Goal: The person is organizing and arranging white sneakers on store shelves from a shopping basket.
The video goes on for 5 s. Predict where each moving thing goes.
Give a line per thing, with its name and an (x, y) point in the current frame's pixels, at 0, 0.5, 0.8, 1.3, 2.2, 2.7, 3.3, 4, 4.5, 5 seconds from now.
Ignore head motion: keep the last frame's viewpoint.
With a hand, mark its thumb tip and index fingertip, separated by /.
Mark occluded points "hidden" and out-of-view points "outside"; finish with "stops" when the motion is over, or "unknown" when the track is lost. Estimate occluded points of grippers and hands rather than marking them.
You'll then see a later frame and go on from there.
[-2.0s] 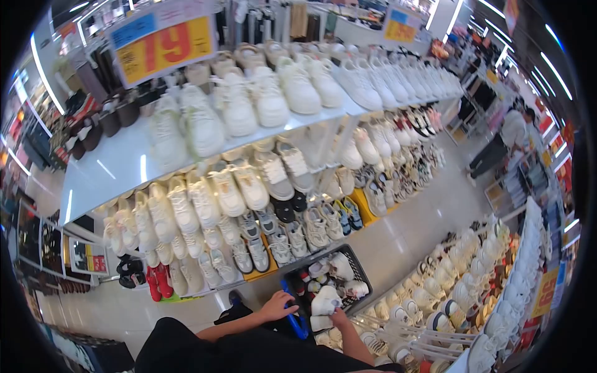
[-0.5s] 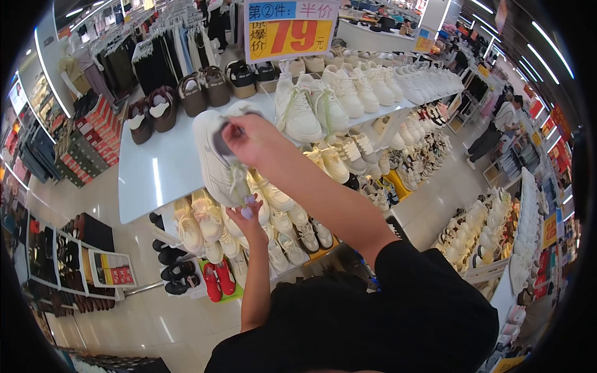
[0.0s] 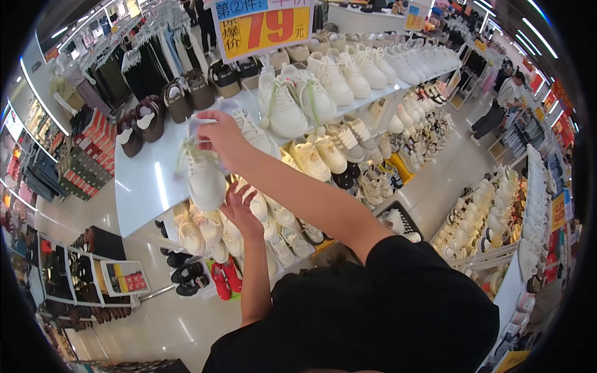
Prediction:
white sneaker with purple trim and green ribbon: (203, 170) (204, 166) (213, 151) (217, 132) hidden hidden hidden hidden hidden hidden
white sneaker with purple trim: (250, 132) (255, 138) (252, 137) (253, 120) hidden hidden hidden hidden hidden hidden
black shopping basket with blue handle: (397, 224) (397, 224) (397, 224) (397, 224) (397, 224) (413, 233) (412, 230) (421, 224) (428, 219) (433, 214)
left hand: (231, 194)/(220, 185) (220, 191)/(190, 194) (240, 176)/(203, 176) (237, 159)/(205, 151) (364, 246)/(365, 239) (378, 219)/(374, 213) (383, 214)/(376, 213) (394, 208)/(388, 206) (402, 203)/(396, 201) (405, 198)/(399, 196)
right hand: (201, 132)/(200, 119) (274, 166)/(273, 170) (262, 153)/(251, 172) (259, 142)/(250, 153) (405, 247)/(405, 248) (408, 255)/(406, 260) (412, 254)/(408, 260) (419, 250)/(415, 255) (424, 244)/(421, 250) (431, 237)/(428, 242)

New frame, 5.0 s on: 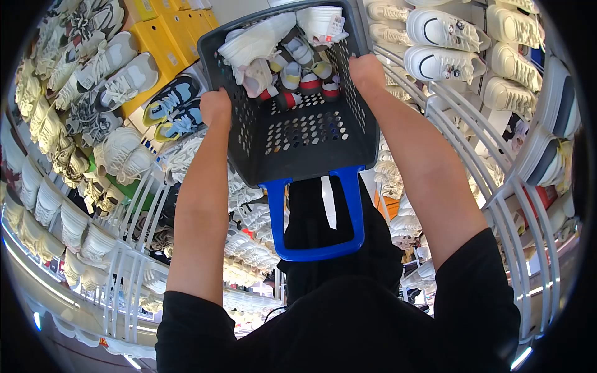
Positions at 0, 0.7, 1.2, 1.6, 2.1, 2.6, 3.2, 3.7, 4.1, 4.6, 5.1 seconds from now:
black shopping basket with blue handle: (293, 98) (281, 74) (279, 59) (281, 47) (277, 37) (204, 94) (231, 55) outside hidden hidden hidden
left hand: (222, 87)/(216, 98) (210, 64)/(203, 77) (206, 57)/(204, 69) (206, 53)/(206, 65) (203, 33)/(192, 37) (293, 239)/(290, 229) (302, 217)/(294, 204) (270, 127)/(246, 113) (245, 10)/(218, 19) outside unknown
right hand: (353, 58)/(359, 66) (343, 25)/(351, 34) (341, 16)/(354, 28) (340, 14)/(357, 25) outside/(347, 0) (293, 191)/(295, 169) (315, 213)/(322, 195) (287, 121)/(299, 100) (279, 2)/outside outside unknown

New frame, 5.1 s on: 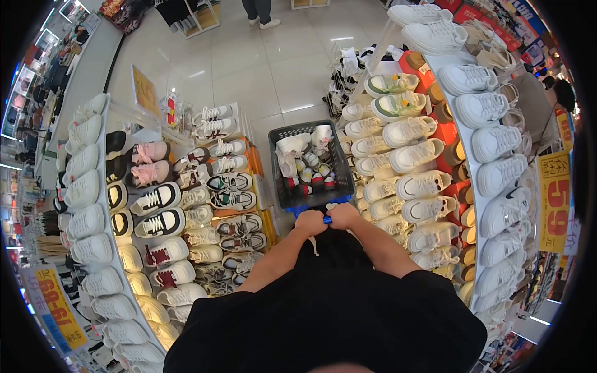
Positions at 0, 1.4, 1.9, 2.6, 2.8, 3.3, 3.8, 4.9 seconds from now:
black shopping basket with blue handle: (310, 166) (287, 67) (282, 49) (264, 28) (255, 25) (244, 30) (246, 31) (248, 24)
left hand: (324, 223)/(319, 222) (292, 105)/(287, 109) (286, 81)/(282, 84) (281, 47)/(277, 51) (276, 39)/(273, 44) (268, 32)/(266, 36) (271, 26)/(269, 30) outside/(246, 4)
right hand: (331, 223)/(333, 219) (299, 106)/(299, 107) (294, 81)/(295, 81) (285, 43)/(288, 44) (279, 35)/(282, 37) (271, 33)/(272, 34) (278, 31)/(277, 32) (240, 1)/(239, 4)

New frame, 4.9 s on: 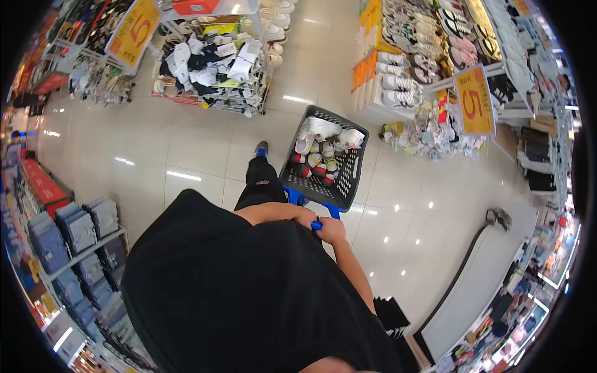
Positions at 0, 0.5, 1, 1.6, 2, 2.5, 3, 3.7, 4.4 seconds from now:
black shopping basket with blue handle: (325, 159) (322, 148) (324, 118) (324, 85) (323, 71) (324, 50) (325, 43) stops
white socks with paper label: (244, 62) (244, 62) (244, 62) (244, 62) (244, 62) (244, 62) (241, 73) (232, 71) hidden
left hand: (308, 230)/(308, 226) (329, 231)/(325, 225) (339, 174)/(336, 169) (345, 134)/(335, 126) (318, 78)/(308, 79) (243, 79)/(232, 75) (232, 80)/(228, 81) (223, 78)/(220, 80) (237, 84)/(228, 84)
right hand: (316, 225)/(320, 224) (338, 222)/(339, 219) (349, 171)/(349, 168) (351, 131)/(351, 129) (350, 112)/(350, 111) (348, 75)/(348, 74) (341, 64)/(346, 63) stops

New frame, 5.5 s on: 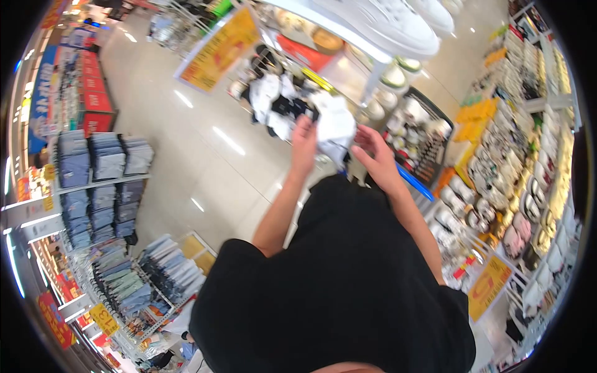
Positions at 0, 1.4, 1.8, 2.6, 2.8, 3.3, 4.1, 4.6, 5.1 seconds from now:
white socks with paper label: (333, 126) (387, 170) (417, 191) (454, 266) (457, 279) (469, 281) (472, 302) (472, 301) (476, 297)
black socks with paper label: (313, 116) (374, 155) (402, 175) (451, 229) (461, 236) (485, 241) (470, 279) (459, 278) (462, 281)
left hand: (314, 123)/(313, 126) (382, 178)/(376, 159) (399, 199)/(396, 183) (446, 261)/(455, 254) (443, 276)/(453, 280) (442, 281)/(451, 288) (489, 269)/(478, 278) (496, 273)/(484, 281) (501, 268)/(489, 278)
right hand: (355, 150)/(359, 130) (387, 176)/(391, 159) (411, 204)/(417, 181) (427, 261)/(442, 253) (441, 258)/(452, 257) (464, 258)/(476, 258) (436, 297)/(455, 294) (419, 288)/(432, 288) (427, 290)/(436, 289)

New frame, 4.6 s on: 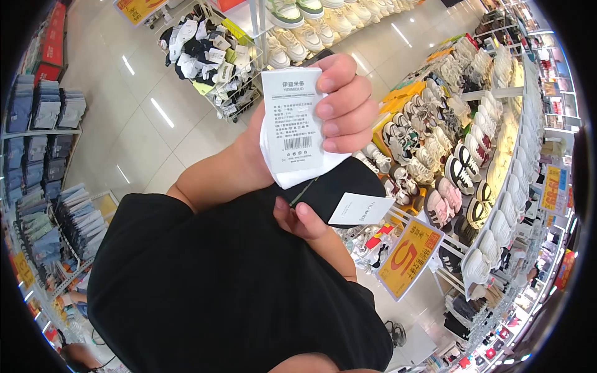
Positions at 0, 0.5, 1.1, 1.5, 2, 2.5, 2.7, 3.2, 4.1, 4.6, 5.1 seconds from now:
white socks with paper label: (298, 131) (309, 127) (322, 144) (346, 141) (339, 143) (344, 138) (348, 137) (350, 135) (341, 131) (336, 131) (311, 114)
black socks with paper label: (338, 191) (340, 192) (340, 176) (339, 167) (332, 168) (336, 164) (337, 163) (344, 160) (331, 157) hidden hidden
left hand: (332, 71)/(314, 90) (349, 73)/(328, 90) (341, 103)/(344, 82) (314, 140)/(314, 132) (322, 129)/(321, 133) (313, 115)/(318, 120) (324, 123)/(323, 127) (310, 118)/(310, 122) (316, 128)/(317, 133) (311, 139)/(315, 129) (289, 119)/(285, 96)
right hand: (279, 203)/(287, 191) (285, 200)/(291, 190) (336, 138)/(340, 123) (369, 139)/(362, 125) (364, 139)/(356, 129) (369, 139)/(364, 129) (367, 136)/(364, 127) (374, 137)/(373, 128) (363, 132)/(361, 124) (352, 131)/(351, 125) (318, 110)/(327, 100)

